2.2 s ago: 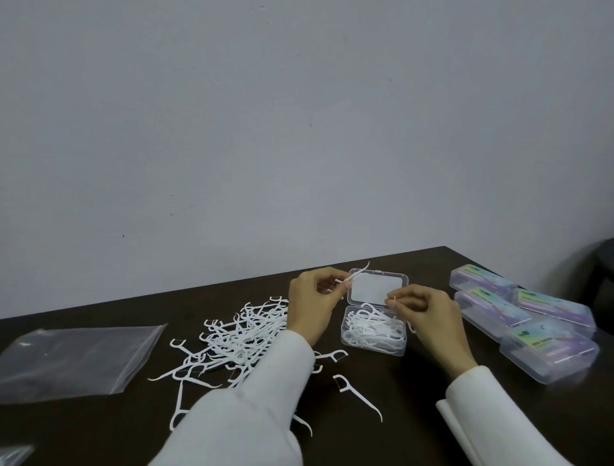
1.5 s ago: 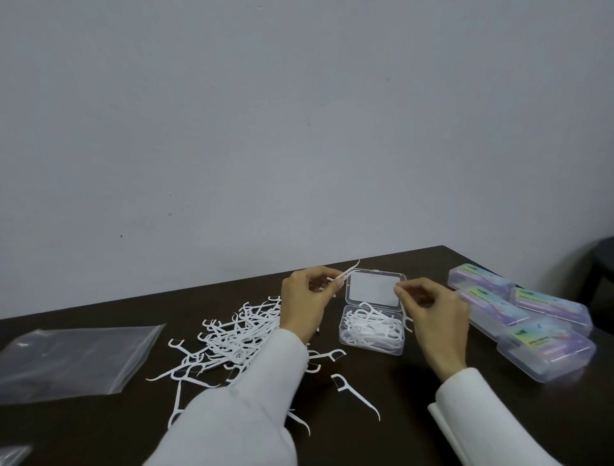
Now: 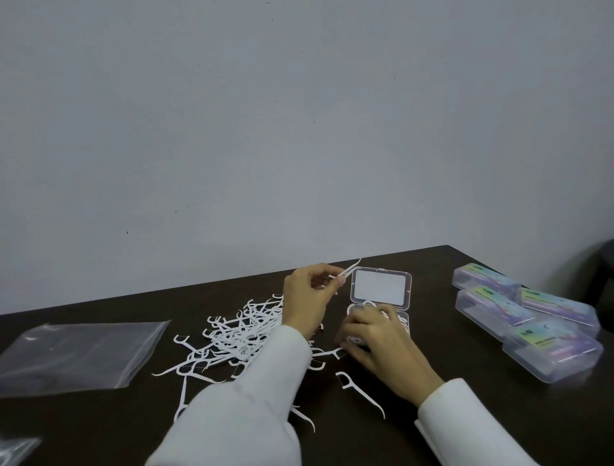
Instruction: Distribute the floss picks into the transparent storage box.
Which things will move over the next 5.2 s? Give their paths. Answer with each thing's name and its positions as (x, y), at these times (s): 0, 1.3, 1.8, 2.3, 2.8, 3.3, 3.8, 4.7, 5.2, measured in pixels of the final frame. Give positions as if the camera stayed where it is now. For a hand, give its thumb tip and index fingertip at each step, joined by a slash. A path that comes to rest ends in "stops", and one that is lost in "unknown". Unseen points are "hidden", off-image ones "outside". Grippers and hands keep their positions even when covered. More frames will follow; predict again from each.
white floss pick: (345, 271) (377, 308) hidden hidden hidden hidden hidden hidden hidden
left hand: (345, 275)/(347, 274) (382, 310)/(383, 291) (354, 301)/(368, 290) (344, 299)/(353, 290) (360, 305)/(358, 294) (369, 303)/(372, 290) (355, 304)/(360, 304) (344, 299)/(354, 295) (284, 338)/(295, 336)
right hand: (338, 345)/(331, 339) (407, 308)/(399, 308) (398, 315)/(396, 314) (400, 307)/(399, 307) (393, 314)/(392, 313) (396, 317)/(393, 317) (394, 320)/(392, 314) (395, 308)/(397, 309) (351, 388)/(351, 376)

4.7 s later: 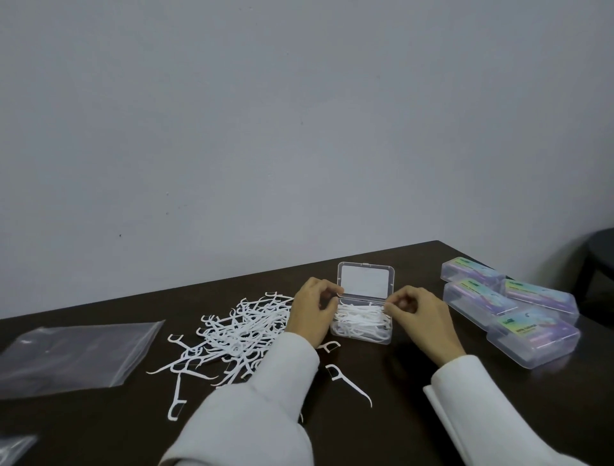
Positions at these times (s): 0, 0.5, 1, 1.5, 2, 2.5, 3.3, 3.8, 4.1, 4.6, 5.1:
white floss pick: (350, 382) (346, 379) (310, 365) hidden hidden hidden hidden hidden hidden hidden hidden
small bunch of white floss picks: hidden hidden hidden hidden hidden hidden (263, 361) (285, 320) (329, 299) (361, 304) (355, 306)
few white floss picks: hidden hidden hidden hidden hidden hidden (311, 355) (360, 299) (387, 296) (394, 283) (380, 290)
left hand: (334, 295)/(343, 290) (275, 333)/(285, 331) (202, 408)/(210, 371) (218, 383)/(228, 361) (257, 389)/(240, 347) (220, 374)/(260, 348) (265, 355)/(267, 348) (290, 315)/(290, 315) (325, 296)/(328, 293) (358, 294)/(360, 291) (356, 298)/(359, 297)
right hand: (383, 302)/(385, 302) (339, 379)/(340, 368) (299, 359)/(292, 334) (259, 370)/(267, 349) (271, 371)/(265, 348) (273, 372)/(277, 356) (312, 356)/(317, 355) (369, 297)/(366, 289) (382, 297)/(376, 284) (404, 278)/(399, 271) (388, 285)/(382, 276)

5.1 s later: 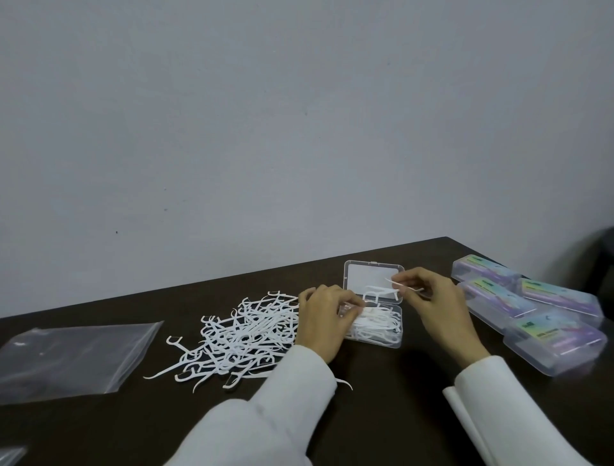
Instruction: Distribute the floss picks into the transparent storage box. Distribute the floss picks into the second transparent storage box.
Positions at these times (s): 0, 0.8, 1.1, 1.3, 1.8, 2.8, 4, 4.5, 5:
clear hinged storage box: (374, 310) (374, 310) (374, 310) (374, 311) (377, 312) (370, 321) (344, 298) (321, 269) (316, 260)
left hand: (364, 299)/(366, 298) (347, 280)/(350, 275) (337, 281)/(335, 275) (347, 282)/(343, 274) (342, 308)/(344, 285) (346, 310)/(353, 298) (271, 256)/(277, 241) (239, 258)/(241, 238) (234, 265)/(236, 241)
right hand: (397, 285)/(392, 276) (396, 284)/(390, 275) (380, 295)/(373, 288) (384, 292)/(381, 283) (403, 289)/(391, 284) (389, 305)/(378, 297) (346, 318)/(339, 283) (331, 291)/(321, 257) (324, 281)/(316, 250)

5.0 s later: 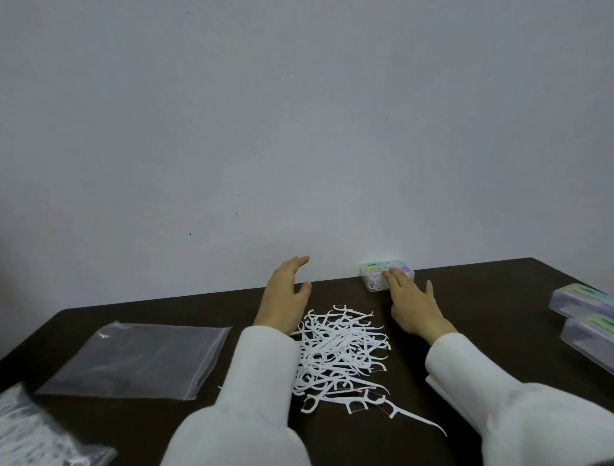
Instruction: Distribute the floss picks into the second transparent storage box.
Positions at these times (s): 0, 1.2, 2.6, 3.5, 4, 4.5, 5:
clear hinged storage box: hidden outside (444, 328) (458, 324) (454, 326) (445, 335) (445, 338)
left hand: (307, 277)/(309, 251) outside (428, 343)/(407, 303) (435, 325)/(444, 301) (436, 334)/(437, 322) (404, 341)/(415, 308) (408, 306)/(421, 278)
right hand: (395, 300)/(385, 264) outside (468, 345)/(466, 301) (471, 345)/(483, 302) (473, 354)/(480, 304) (466, 363)/(470, 310) (460, 382)/(466, 319)

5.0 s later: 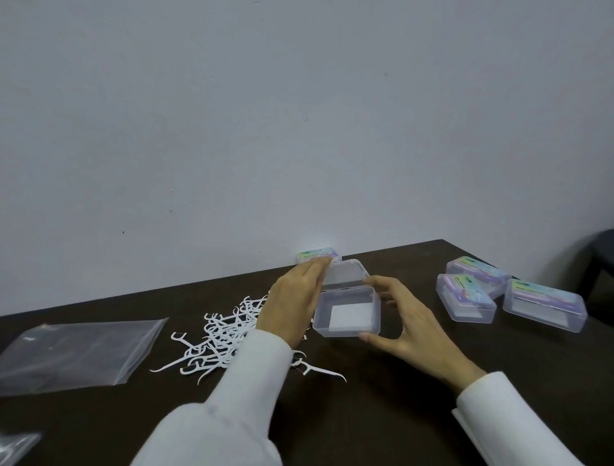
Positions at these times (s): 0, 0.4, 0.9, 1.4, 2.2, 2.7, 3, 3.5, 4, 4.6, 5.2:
clear hinged storage box: (346, 304) (361, 300) (357, 308) stops
pile of white floss picks: (230, 336) (230, 336) (230, 336) (259, 332) (248, 338) (243, 339) (237, 343) (235, 336) stops
tangled bunch of white floss picks: hidden hidden hidden hidden hidden hidden hidden (231, 335) (222, 310) (295, 277) (319, 267)
few white floss picks: hidden hidden hidden hidden hidden hidden hidden (279, 316) (301, 285) (356, 284) (354, 304)
left hand: (319, 281)/(329, 257) (310, 276)/(322, 254) (287, 316)/(299, 293) (223, 351)/(222, 319) (202, 345)/(219, 309) (203, 348)/(228, 309) (218, 337)/(238, 313) (225, 337)/(227, 330) (218, 320)/(218, 310) (285, 283)/(284, 275) (315, 270)/(313, 272)
right hand: (355, 336)/(361, 286) (364, 333)/(380, 274) (366, 332)/(375, 309) (303, 372)/(295, 339) (289, 331)/(265, 300) (282, 330)/(263, 311) (270, 331)/(262, 318) (276, 316)/(268, 311) (296, 285)/(294, 279) (363, 270)/(366, 259) (350, 298)/(350, 291)

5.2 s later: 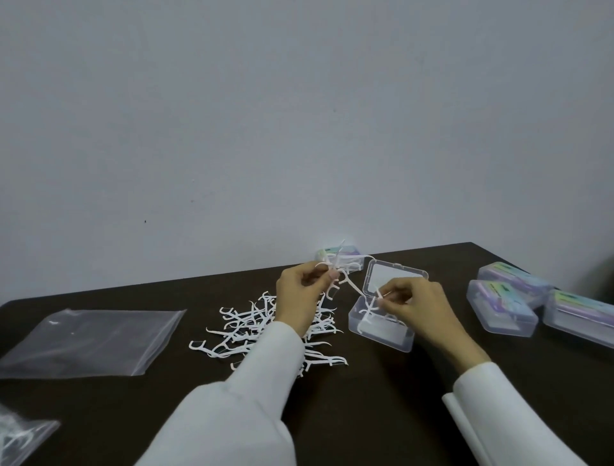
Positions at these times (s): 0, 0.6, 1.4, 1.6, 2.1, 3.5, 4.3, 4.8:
tangled bunch of white floss picks: (343, 266) (346, 273) (350, 283) (344, 282) (340, 281) (350, 285) (364, 302) (377, 289)
few white floss picks: (378, 307) (371, 322) hidden hidden hidden hidden hidden hidden
few white floss picks: hidden hidden (369, 291) (374, 290) (367, 307) (378, 323) hidden hidden
white floss pick: hidden hidden hidden hidden hidden hidden (394, 273) (406, 280)
left hand: (339, 270)/(337, 272) (345, 279)/(344, 278) (351, 290)/(354, 287) (349, 287)/(352, 286) (345, 281)/(348, 278) (352, 294)/(353, 293) (356, 303)/(353, 297) (374, 289)/(375, 280)
right hand: (375, 300)/(374, 293) (349, 299)/(362, 244) (355, 287)/(355, 268) (367, 282)/(364, 267) (368, 304)/(359, 298) (376, 279)/(366, 265) (397, 266)/(400, 262) (405, 274)/(403, 274)

